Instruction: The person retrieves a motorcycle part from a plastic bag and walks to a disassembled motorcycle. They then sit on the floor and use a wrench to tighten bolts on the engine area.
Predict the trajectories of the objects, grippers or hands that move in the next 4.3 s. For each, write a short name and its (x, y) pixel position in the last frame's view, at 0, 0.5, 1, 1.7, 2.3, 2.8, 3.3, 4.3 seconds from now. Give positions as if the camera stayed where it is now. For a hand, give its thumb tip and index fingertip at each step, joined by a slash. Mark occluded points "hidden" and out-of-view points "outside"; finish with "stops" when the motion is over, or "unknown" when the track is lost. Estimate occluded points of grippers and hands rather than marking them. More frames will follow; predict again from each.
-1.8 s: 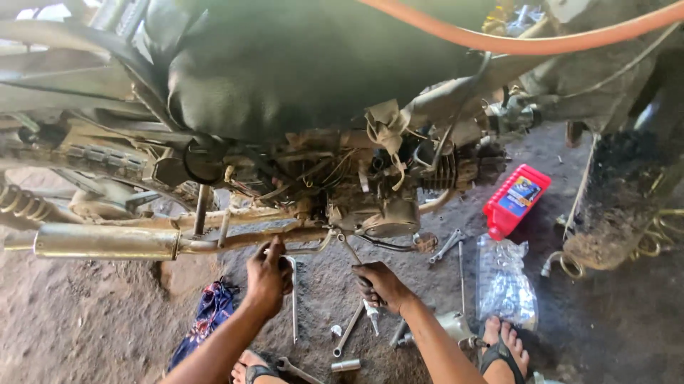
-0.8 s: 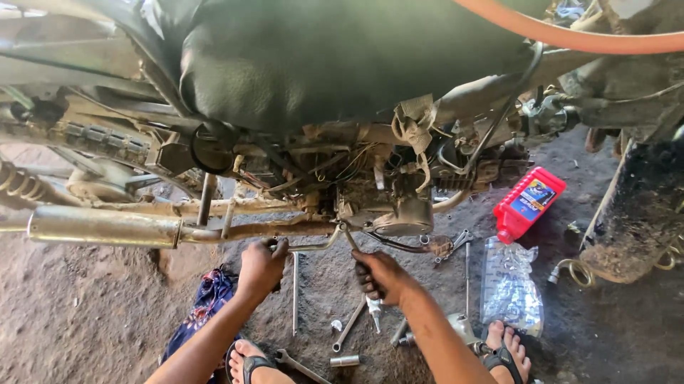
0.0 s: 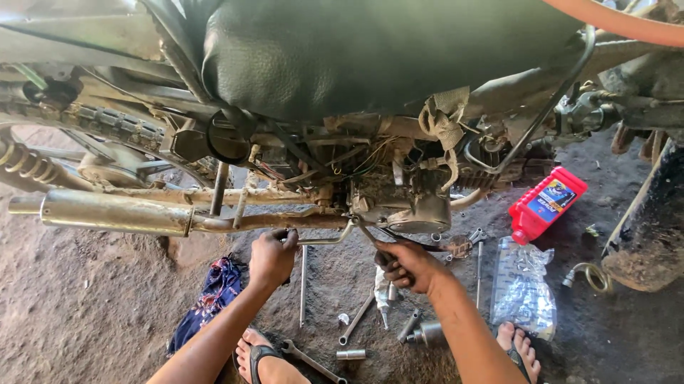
steel combination wrench: (373, 240) (362, 244) (363, 245) (357, 244) (360, 244) (356, 246) (341, 324) (333, 327)
left hand: (296, 233)/(289, 232) (295, 233)/(285, 229) (295, 229)/(280, 231) (295, 230)/(273, 229) (292, 229)/(275, 226) (292, 228)/(278, 225) (349, 262)/(346, 258) (326, 282)/(313, 278)
right hand: (378, 245)/(386, 263) (363, 250)/(377, 272) (364, 252)/(375, 274) (359, 253)/(366, 276) (359, 251)/(362, 274) (363, 247)/(364, 271) (341, 335)/(351, 340) (478, 235)/(451, 226)

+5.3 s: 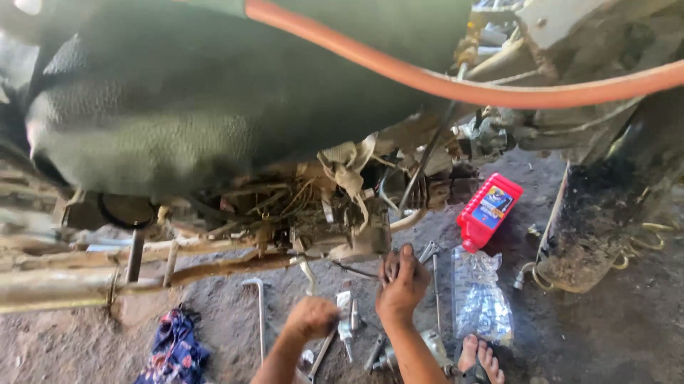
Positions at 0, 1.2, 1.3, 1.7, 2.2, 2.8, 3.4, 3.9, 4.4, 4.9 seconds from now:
kick-start lever with black rubber grip: (311, 284) (260, 285) (269, 283) (301, 285) (261, 289) (269, 294) (262, 298) stops
left hand: (330, 322)/(330, 321) (279, 317)/(264, 322) (277, 314)/(268, 317) (318, 320)/(316, 319) (299, 344)/(292, 338) (317, 334)/(312, 327) (330, 338)/(334, 321) (347, 372)/(351, 353) outside/(352, 370) outside/(356, 377)
right hand: (409, 247)/(402, 275) (412, 242)/(406, 266) (413, 242)/(407, 268) (413, 244)/(403, 259) (450, 238)/(438, 241) (405, 220)/(405, 211) (397, 357)/(396, 343) outside/(378, 378) outside outside

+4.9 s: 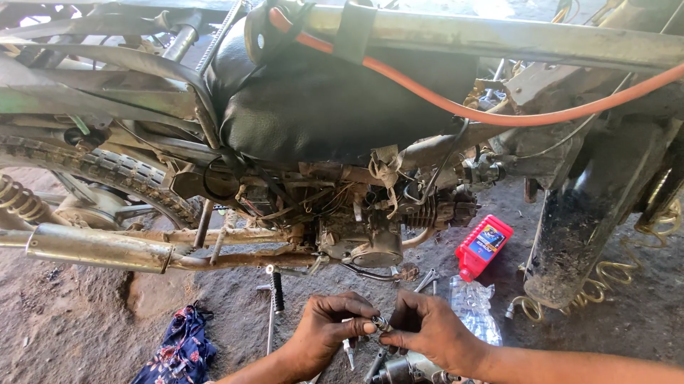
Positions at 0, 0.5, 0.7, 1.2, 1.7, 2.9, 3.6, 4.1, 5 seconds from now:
spark plug: (381, 324) (398, 304) (413, 298) (456, 232) hidden hidden hidden hidden hidden
dark tubular spark plug socket: (375, 365) (375, 365) (375, 365) hidden hidden hidden (375, 366) (393, 313) (465, 240)
left hand: (372, 330)/(374, 319) (384, 301)/(375, 305) (401, 290)/(395, 306) (407, 255)/(404, 244) (411, 252)/(413, 239) (407, 253)/(404, 243) (409, 251)/(406, 242) stops
right hand: (384, 342)/(405, 330) (410, 312)/(418, 302) (439, 307)/(439, 295) (461, 239)/(463, 235) (454, 227)/(457, 229) (451, 229)/(453, 233) (392, 351)/(383, 347) (407, 316)/(404, 308) (471, 246)/(476, 234)

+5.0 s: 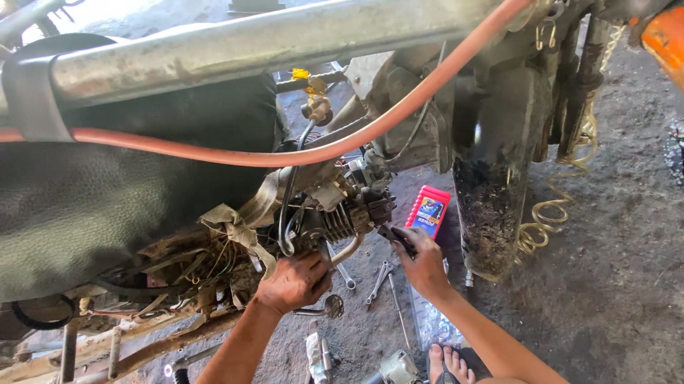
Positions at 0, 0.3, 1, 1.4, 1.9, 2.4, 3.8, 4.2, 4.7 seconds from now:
dark tubular spark plug socket: (391, 236) (392, 238) (387, 235) (392, 223) (395, 225) (394, 223) (394, 223) (395, 221) (400, 220)
right hand: (395, 244)/(398, 228) (391, 247)/(390, 225) (383, 235)/(392, 222) (400, 230)/(407, 229) (401, 227)/(407, 225) (404, 227)/(406, 231) (400, 229)/(403, 223) (403, 226)/(409, 229) (414, 217)/(410, 231)

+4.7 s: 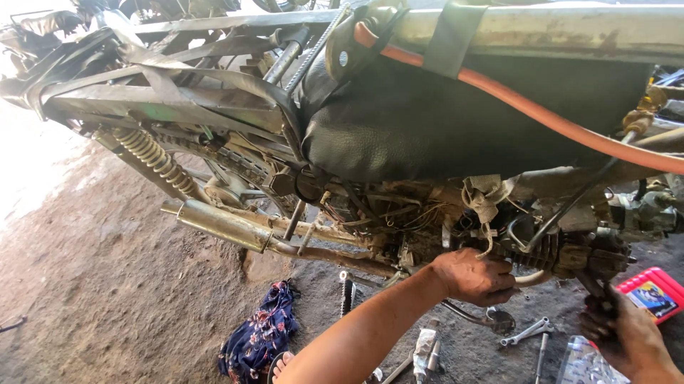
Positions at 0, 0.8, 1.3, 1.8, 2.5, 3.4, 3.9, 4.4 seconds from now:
dark tubular spark plug socket: (592, 286) (594, 287) (599, 289) (583, 286) (584, 293) (573, 290) stops
small steel wrench: (526, 333) (526, 333) (526, 333) (526, 333) (526, 333) (526, 333) (541, 346) (558, 360)
small steel wrench: (524, 331) (524, 331) (524, 331) (524, 331) (524, 331) hidden hidden (556, 364)
right hand: (618, 294)/(600, 305) (602, 292)/(604, 312) (597, 301)/(604, 307) (594, 310)/(604, 293) (583, 291)/(598, 297) (541, 319)/(529, 319) (526, 345)/(523, 336) (586, 348)/(569, 346)

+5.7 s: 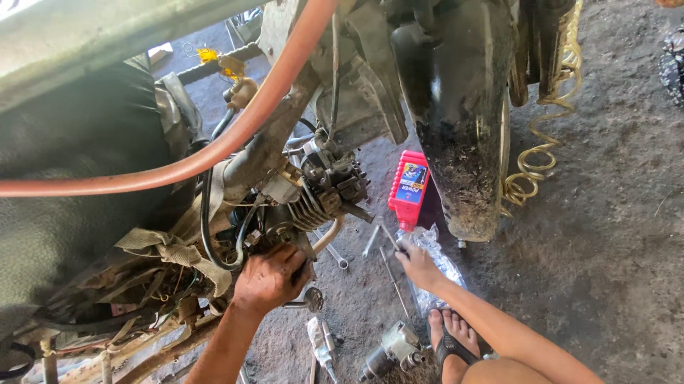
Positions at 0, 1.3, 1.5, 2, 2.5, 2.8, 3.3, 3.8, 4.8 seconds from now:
small steel wrench: (391, 238) (372, 214) (368, 221) (367, 225) hidden hidden hidden (363, 213) (368, 213)
right hand: (396, 257)/(395, 257) (374, 216)/(371, 211) (372, 226)/(368, 208) (356, 222)/(359, 232) (367, 216)/(367, 234) (361, 211)/(358, 221) (363, 224)/(366, 213) (367, 209)/(376, 202) (372, 208)/(383, 204)

